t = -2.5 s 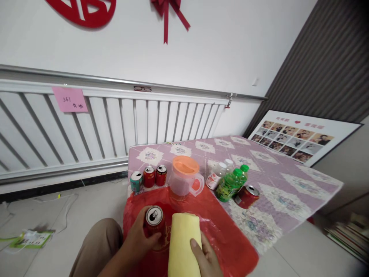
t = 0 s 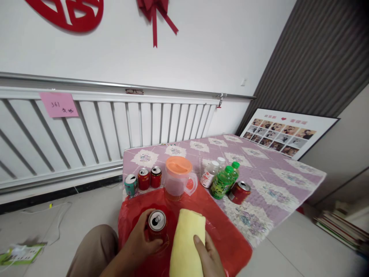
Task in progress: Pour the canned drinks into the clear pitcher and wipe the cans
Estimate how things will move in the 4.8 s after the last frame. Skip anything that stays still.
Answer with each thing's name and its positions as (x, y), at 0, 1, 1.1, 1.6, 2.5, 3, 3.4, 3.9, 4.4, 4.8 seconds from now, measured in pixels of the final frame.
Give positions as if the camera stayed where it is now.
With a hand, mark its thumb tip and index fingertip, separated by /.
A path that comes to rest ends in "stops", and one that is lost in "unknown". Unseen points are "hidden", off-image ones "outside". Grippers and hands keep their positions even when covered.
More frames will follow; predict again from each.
folded yellow cloth: (187, 243) (181, 247) (178, 247) (173, 250) (172, 250) (171, 250) (169, 249) (170, 247) (169, 249) (170, 250)
left hand: (157, 240)/(156, 211) (154, 240)/(152, 203) (152, 241)/(155, 205) (154, 238)/(150, 206) (146, 243)/(149, 207) (146, 243)/(148, 207) (151, 238)/(147, 208) (148, 241)/(149, 207) (148, 242)/(149, 209) (145, 245)/(149, 209)
right hand: (195, 232)/(192, 221) (188, 234)/(186, 226) (185, 233)/(184, 225) (178, 237)/(184, 225) (175, 240)/(182, 225) (175, 236)/(180, 224) (173, 235)/(179, 222) (175, 233)/(179, 220) (173, 237)/(179, 224) (172, 239)/(178, 226)

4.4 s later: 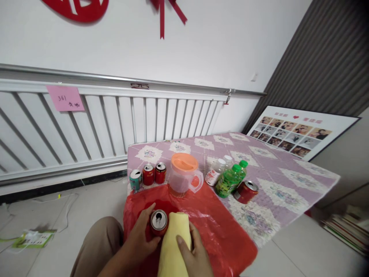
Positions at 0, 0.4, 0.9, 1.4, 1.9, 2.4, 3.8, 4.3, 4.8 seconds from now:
left hand: (154, 236)/(155, 204) (150, 239)/(154, 205) (151, 239)/(153, 204) (152, 240)/(154, 206) (148, 241)/(152, 206) stops

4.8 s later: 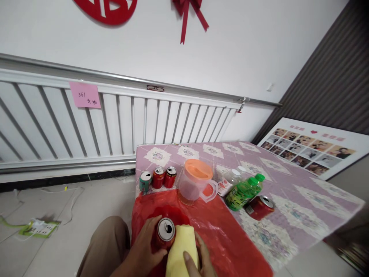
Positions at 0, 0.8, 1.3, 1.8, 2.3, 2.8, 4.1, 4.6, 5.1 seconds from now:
folded yellow cloth: (182, 251) (182, 257) (180, 259) (178, 260) (177, 257) stops
left hand: (158, 251)/(161, 217) (158, 248)/(157, 214) stops
right hand: (188, 246)/(194, 232) (191, 249)/(194, 230) (186, 249)/(192, 231) (183, 249)/(189, 231) (183, 249)/(189, 231) stops

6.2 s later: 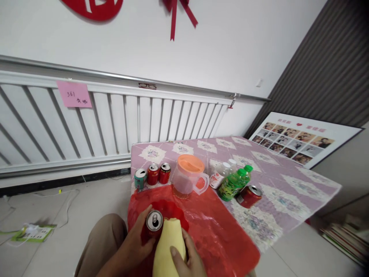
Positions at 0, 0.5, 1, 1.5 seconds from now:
folded yellow cloth: (169, 248) (209, 254) (200, 261) (201, 257)
right hand: (174, 244)/(178, 226) (212, 242)/(209, 231) (200, 244)/(195, 225) (199, 241)/(197, 224)

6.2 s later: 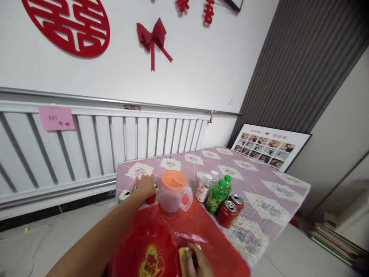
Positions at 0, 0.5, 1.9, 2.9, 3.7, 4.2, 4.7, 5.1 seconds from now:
folded yellow cloth: (186, 261) (187, 269) outside outside outside (187, 270) (192, 260) (192, 260)
red can with black rim: (152, 195) (152, 193) (151, 247) (150, 244) (145, 240) (146, 241) (147, 240) (149, 239)
left hand: (156, 185)/(153, 177) (155, 187)/(152, 181) (144, 264)/(162, 226) (147, 259)/(151, 219) (146, 252)/(142, 218) (144, 253)/(144, 223) stops
right hand: (189, 250)/(187, 244) (190, 252)/(187, 245) (188, 253)/(185, 247) (186, 253)/(184, 248) (185, 253)/(184, 249) (188, 249)/(186, 246) (195, 209)/(196, 204) (189, 188)/(184, 191)

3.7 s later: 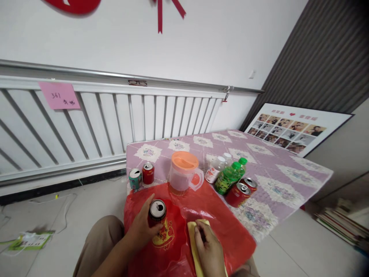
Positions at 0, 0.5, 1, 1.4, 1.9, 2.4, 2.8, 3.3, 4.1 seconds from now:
folded yellow cloth: (196, 248) (197, 241) (202, 234) stops
clear pitcher with orange lid: (183, 172) (183, 172) (183, 172) (183, 172) (181, 173) (188, 179) (196, 185) (194, 199) (190, 197)
right hand: (196, 227)/(194, 224) (199, 225)/(196, 222) (208, 191)/(209, 186) (203, 170)/(196, 173) (194, 164)/(194, 173) unknown

